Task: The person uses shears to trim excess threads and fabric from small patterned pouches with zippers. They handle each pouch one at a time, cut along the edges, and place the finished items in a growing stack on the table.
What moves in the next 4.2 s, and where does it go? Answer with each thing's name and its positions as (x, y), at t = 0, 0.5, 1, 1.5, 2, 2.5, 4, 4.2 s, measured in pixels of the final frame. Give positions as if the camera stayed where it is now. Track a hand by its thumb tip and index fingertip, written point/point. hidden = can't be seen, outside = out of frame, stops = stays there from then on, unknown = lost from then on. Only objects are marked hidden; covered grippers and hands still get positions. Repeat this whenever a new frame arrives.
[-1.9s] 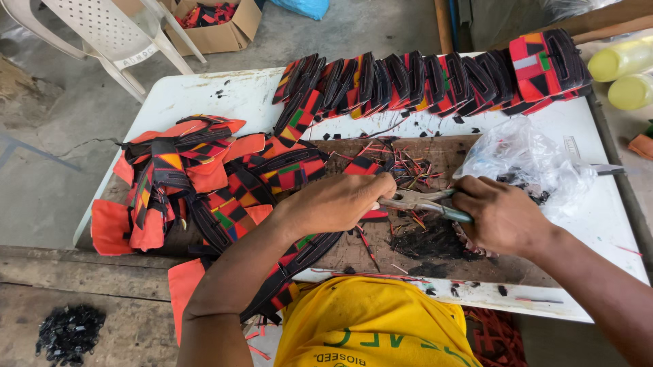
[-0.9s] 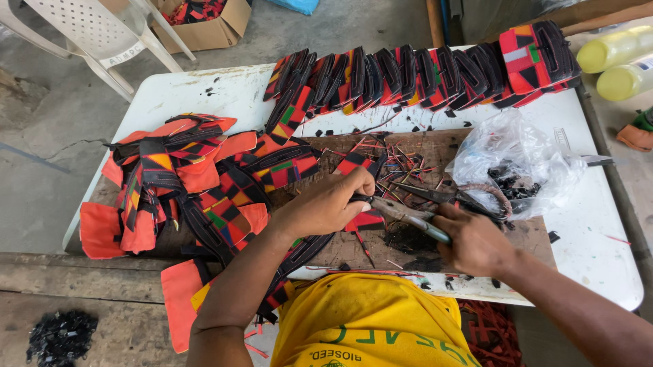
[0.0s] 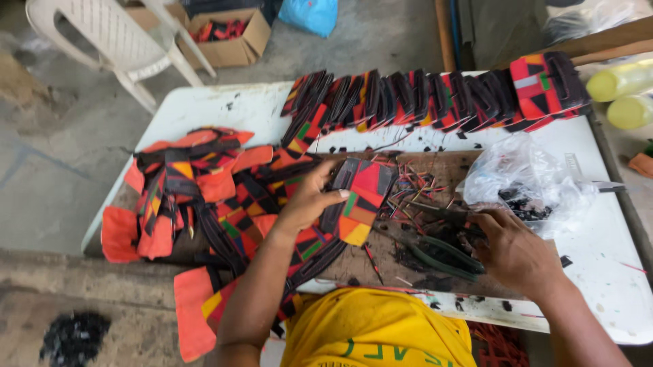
large shears with cloth-wrapped handles: (455, 217) (518, 222) (489, 203) (468, 201) (484, 216) (487, 197) (445, 187) (456, 184)
folded patterned zipper pouch: (357, 201) (410, 203) (417, 211) (415, 211) (373, 161) (389, 175) (381, 185) (410, 184)
left hand: (346, 196)/(349, 164) (408, 190)/(410, 163) (416, 197)/(416, 172) (415, 191)/(415, 176) (385, 194)/(392, 186) (366, 164)/(357, 155) (380, 191)/(369, 179) (417, 230)/(409, 200)
right hand: (477, 249)/(470, 215) (502, 239)/(509, 221) (480, 228)/(502, 202) (466, 223)/(481, 207) (504, 240)/(509, 211) (451, 234)/(461, 213) (419, 203)/(428, 192) (419, 204)/(426, 181)

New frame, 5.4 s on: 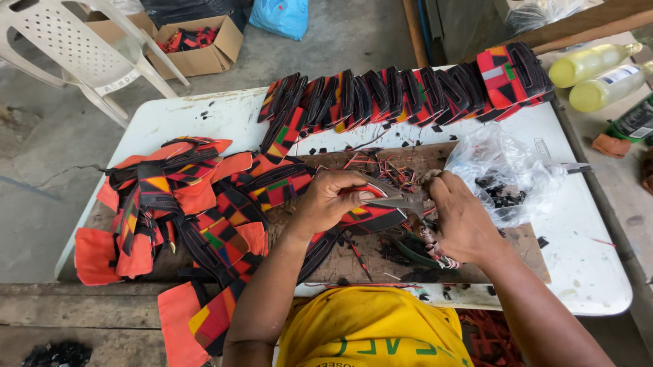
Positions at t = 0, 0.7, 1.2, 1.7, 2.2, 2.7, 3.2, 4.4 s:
large shears with cloth-wrapped handles: (413, 204) (430, 167) (432, 170) (433, 178) (428, 174) (427, 173) (419, 177) (393, 203)
folded patterned zipper pouch: (371, 207) (372, 216) (350, 152) (354, 152) (352, 161) (351, 177) (338, 171) (344, 156)
left hand: (372, 199)/(376, 188) (383, 187)/(381, 179) (358, 169)/(353, 146) (358, 167)/(357, 148) (351, 164)/(351, 149) (352, 177)/(353, 154) (338, 170)/(340, 147) (342, 142)/(339, 124)
right hand: (416, 221)/(433, 193) (396, 197)/(409, 184) (383, 188)/(399, 180) (389, 190)/(408, 186) (384, 193)/(401, 186) (395, 193)/(405, 198) (391, 203)/(392, 194) (373, 212)/(377, 209)

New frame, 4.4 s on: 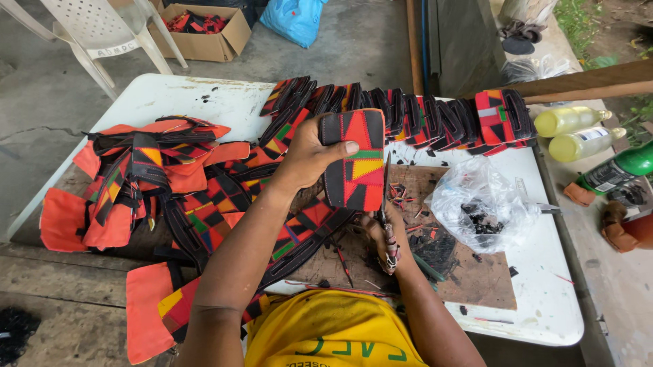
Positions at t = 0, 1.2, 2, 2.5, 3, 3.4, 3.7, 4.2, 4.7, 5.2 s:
large shears with cloth-wrapped handles: (385, 214) (387, 222) (384, 223) (388, 216) (383, 215) (431, 192) (427, 195) (426, 196) (431, 201) (404, 219)
folded patterned zipper pouch: (354, 160) (358, 188) (355, 193) (357, 212) (348, 210) (349, 215) (354, 215) (353, 223) (360, 218) (352, 211)
left hand: (356, 146)/(355, 129) (360, 169)/(361, 152) (357, 173)/(356, 159) (363, 194)/(369, 175) (356, 191)/(359, 177) (356, 206)/(357, 194) (358, 207)/(359, 194) (364, 202)/(366, 194) (365, 205)/(364, 199) (359, 207)/(358, 198)
right hand: (364, 220)/(368, 217) (365, 216)/(361, 202) (363, 219)/(359, 210) (364, 215)/(363, 198) (368, 219)/(368, 222) (381, 207)/(400, 201) (379, 208)/(400, 204) (380, 204)/(397, 203) (387, 208)/(406, 206) (401, 231)/(422, 202)

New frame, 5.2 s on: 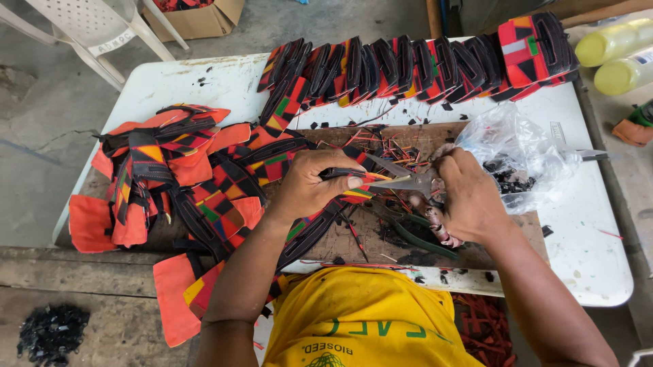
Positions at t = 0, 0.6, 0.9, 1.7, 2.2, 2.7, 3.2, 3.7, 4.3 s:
large shears with cloth-wrapped handles: (418, 183) (416, 187) (411, 184) (417, 187) (434, 184) (441, 184) (441, 184) (441, 184) (433, 184)
folded patterned zipper pouch: (354, 186) (352, 178) (354, 182) (360, 176) (335, 179) (313, 185) (451, 77) (540, 34) (530, 48)
patterned pouch panel with orange lining: (312, 222) (312, 222) (312, 222) (312, 222) (312, 222) (312, 222) (312, 222) (312, 222) (313, 207)
left hand: (361, 181)/(360, 170) (358, 178)/(357, 167) (357, 183)/(360, 171) (360, 180)/(356, 164) (345, 155)/(344, 145) (299, 111)/(335, 138) (338, 121)/(365, 117) (338, 144)/(353, 147) (315, 222)/(295, 193)
right hand: (414, 199)/(437, 163) (416, 200)/(436, 182) (413, 197)/(434, 174) (433, 199)/(442, 184) (441, 201)/(450, 186) (408, 193)/(416, 169) (478, 127)/(471, 126) (561, 47)/(596, 41) (448, 206)/(453, 183)

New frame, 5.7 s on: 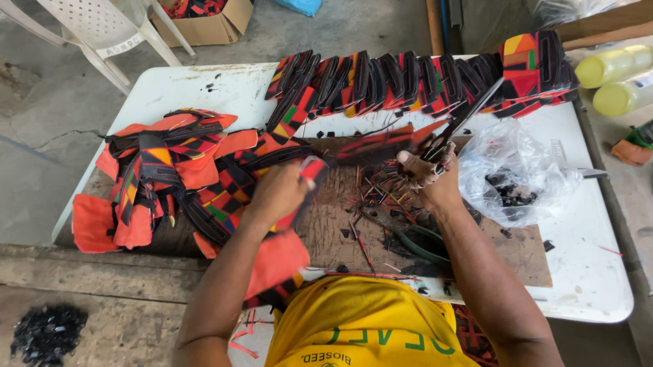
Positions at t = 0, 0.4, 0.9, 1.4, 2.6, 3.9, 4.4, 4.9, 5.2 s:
large shears with cloth-wrapped handles: (441, 143) (387, 166) (356, 183) (364, 175) (386, 178) (398, 173) (397, 173) (417, 157) (477, 125)
patterned pouch panel with orange lining: (372, 146) (338, 170) (352, 167) (358, 163) (359, 153) (391, 146) (393, 139) stops
patterned pouch strip with orange lining: (280, 250) (273, 207) (283, 204) (264, 198) (293, 206) (286, 184) (291, 182) (276, 168) (259, 180)
left hand: (310, 181)/(302, 172) (287, 135)/(278, 130) (308, 137)/(300, 134) (323, 167)/(326, 164) (319, 158)/(310, 147) (347, 213)/(348, 211) (351, 209)/(355, 204) (279, 140)/(287, 133) (271, 131)/(264, 109)
right hand: (406, 153)/(426, 146) (391, 188)/(375, 203) (358, 197)/(359, 219) (368, 193)/(355, 207) (380, 201)/(375, 197) (389, 201)/(415, 156) (389, 196)/(409, 175) (406, 183)/(409, 188) (454, 140)/(455, 157)

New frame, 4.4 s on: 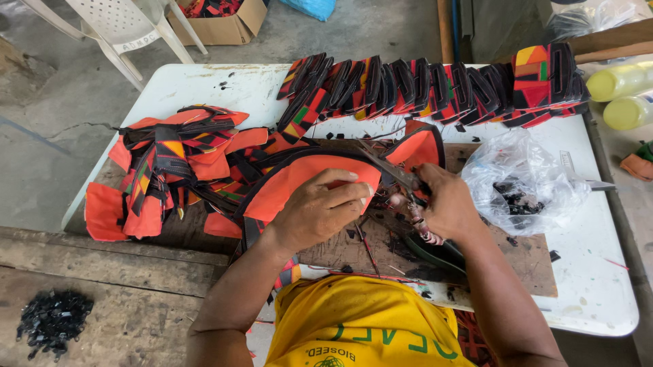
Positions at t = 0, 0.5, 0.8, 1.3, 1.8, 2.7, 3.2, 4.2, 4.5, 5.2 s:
large shears with cloth-wrapped handles: (404, 179) (425, 164) (485, 135) (493, 135) (492, 120) (464, 169) (474, 179) (475, 159) (467, 180) (471, 178)
patterned pouch panel with orange lining: (414, 149) (414, 149) (414, 149) (395, 130) (418, 145) (373, 217) (373, 170) (414, 208) (402, 201) (406, 202)
patterned pouch strip with orange lining: (304, 181) (289, 167) (269, 181) (256, 188) stops
left hand: (359, 212)/(364, 207) (290, 142)/(298, 136) (281, 134)/(275, 112) (375, 125)/(364, 119) (388, 156)/(394, 129) (375, 176)/(382, 156) (337, 133)/(337, 120) (416, 173)/(418, 176) (405, 157)/(406, 160) (409, 161)/(409, 158)
right hand: (395, 202)/(417, 181) (413, 189)/(415, 194) (462, 148)/(462, 165) (456, 148)/(461, 163) (448, 149)/(458, 143) (468, 186)/(491, 172) (448, 220)/(449, 194) (448, 180)/(456, 175) (473, 201)/(491, 182) (484, 197)/(496, 174)

